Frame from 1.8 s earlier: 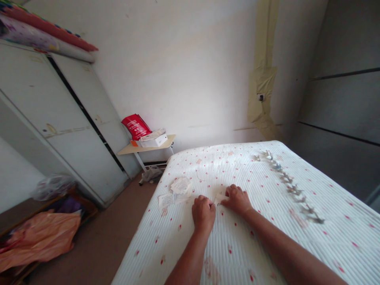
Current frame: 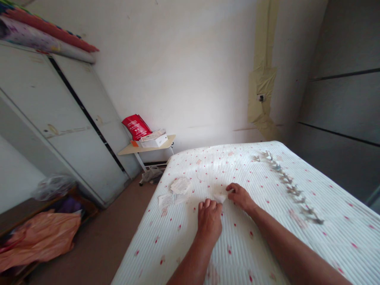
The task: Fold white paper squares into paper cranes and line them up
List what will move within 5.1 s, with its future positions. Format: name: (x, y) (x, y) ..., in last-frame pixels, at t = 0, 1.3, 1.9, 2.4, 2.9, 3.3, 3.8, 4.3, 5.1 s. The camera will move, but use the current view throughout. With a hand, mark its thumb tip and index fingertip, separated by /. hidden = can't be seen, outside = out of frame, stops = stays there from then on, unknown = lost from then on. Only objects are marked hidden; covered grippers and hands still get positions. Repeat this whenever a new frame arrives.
white paper square with a round printed mark: (220, 197) (219, 199) (219, 199) (219, 199) (220, 201) (221, 202) (221, 204) stops
left hand: (218, 211)/(222, 211) (215, 208)/(214, 210) (212, 206)/(211, 204) (213, 209)/(214, 201) (214, 208)/(216, 202) (215, 208)/(218, 206) (216, 210)/(221, 210) (213, 210)/(219, 209) (217, 206)/(216, 193)
right hand: (232, 195)/(228, 192) (229, 200)/(226, 199) (229, 200)/(227, 199) (228, 201)/(224, 195) (229, 201)/(225, 198) (228, 202)/(226, 203) (227, 206)/(223, 204) (232, 210)/(224, 202) (233, 201)/(228, 201)

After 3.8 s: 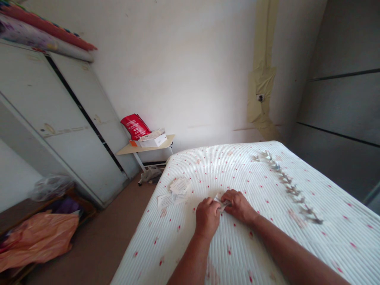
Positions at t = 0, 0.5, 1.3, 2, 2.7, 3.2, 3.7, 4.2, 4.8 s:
white paper square with a round printed mark: (221, 204) (222, 205) (223, 203) (227, 209) (234, 220) (231, 216) stops
left hand: (215, 210)/(220, 210) (213, 210)/(218, 210) (216, 206)/(215, 194) (217, 209)/(224, 208) (230, 232)/(232, 228) (223, 216)/(223, 223) (224, 216)/(223, 221) (223, 216)/(222, 217) (224, 217)/(228, 216)
right hand: (227, 207)/(223, 204) (231, 210)/(223, 202) (232, 201)/(228, 201) (237, 209)/(233, 210) (243, 222)/(238, 225) (239, 210)/(241, 217) (237, 209)/(237, 213) (237, 208)/(238, 213) (240, 203)/(241, 208)

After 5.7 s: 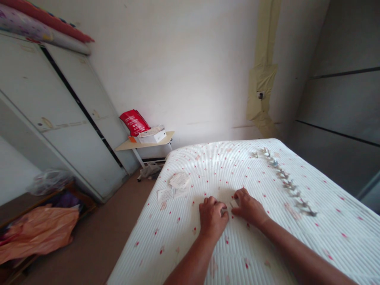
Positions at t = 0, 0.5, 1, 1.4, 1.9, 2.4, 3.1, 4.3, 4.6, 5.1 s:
white paper square with a round printed mark: (230, 207) (232, 207) (229, 207) (228, 208) (226, 209) (226, 208) (228, 206) (224, 214) (223, 212) (222, 222)
left hand: (225, 213)/(226, 209) (225, 213)/(225, 209) (228, 212)/(225, 208) (223, 213)/(223, 207) (217, 214)/(220, 206) (224, 215)/(223, 205) (217, 213)/(224, 212) (213, 211)/(221, 211) (212, 213)/(221, 210) (213, 230)/(220, 223)
right hand: (236, 208)/(236, 200) (245, 201)/(239, 197) (237, 205)/(232, 209) (237, 205)/(232, 208) (238, 205)/(233, 208) (240, 210)/(227, 201) (239, 212)/(226, 201) (233, 208)/(228, 208) (234, 215)/(226, 211) (230, 224)/(230, 227)

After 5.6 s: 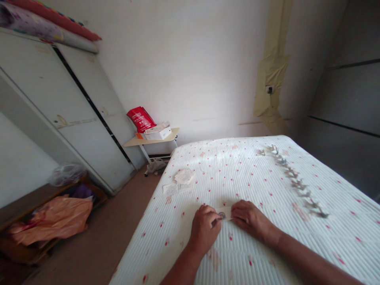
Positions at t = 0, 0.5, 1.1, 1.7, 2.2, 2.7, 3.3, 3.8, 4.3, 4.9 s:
left hand: (217, 220)/(222, 221) (215, 211)/(216, 217) (216, 213)/(215, 215) (216, 212)/(215, 213) (215, 214)/(219, 214) (215, 215)/(218, 212) (216, 216)/(218, 212) (217, 214)/(218, 212) (217, 215)/(216, 211) (211, 217)/(214, 211)
right hand: (233, 217)/(234, 221) (233, 208)/(233, 212) (233, 208)/(233, 211) (232, 207)/(233, 210) (233, 206)/(231, 209) (227, 211)/(231, 207) (234, 211)/(233, 208) (239, 210)/(233, 209) stops

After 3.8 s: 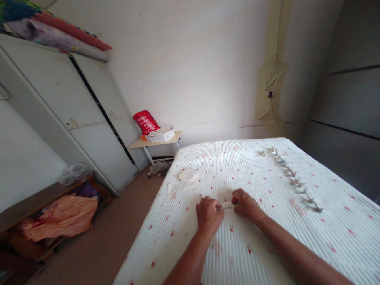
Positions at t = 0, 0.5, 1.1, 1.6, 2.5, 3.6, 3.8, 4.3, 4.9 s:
left hand: (219, 210)/(220, 208) (220, 211)/(218, 207) (213, 213)/(217, 207) (221, 211)/(218, 208) (217, 214)/(219, 203) (214, 212)/(221, 211) (213, 211)/(219, 209) stops
right hand: (240, 207)/(235, 205) (239, 207)/(235, 206) (239, 207)/(234, 206) (234, 206)/(234, 206) (239, 211)/(229, 199) (237, 214)/(231, 210) (236, 213)/(230, 208) (240, 211)/(230, 205) (238, 207)/(234, 207)

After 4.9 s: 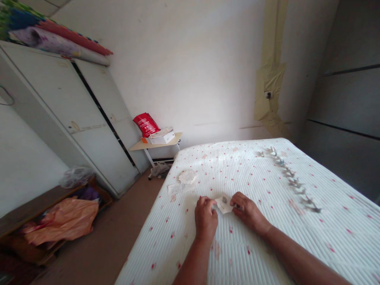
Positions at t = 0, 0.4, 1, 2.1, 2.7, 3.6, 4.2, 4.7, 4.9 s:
left hand: (211, 212)/(217, 205) (215, 210)/(219, 201) (214, 209)/(219, 207) (214, 210)/(220, 208) (218, 212)/(222, 212) (220, 211)/(222, 213) (221, 211)/(220, 200) (221, 211)/(226, 212) (221, 211)/(226, 212)
right hand: (237, 208)/(233, 208) (234, 205)/(235, 209) (233, 208)/(229, 207) (233, 206)/(231, 207) (230, 209)/(230, 209) (229, 210)/(230, 211) stops

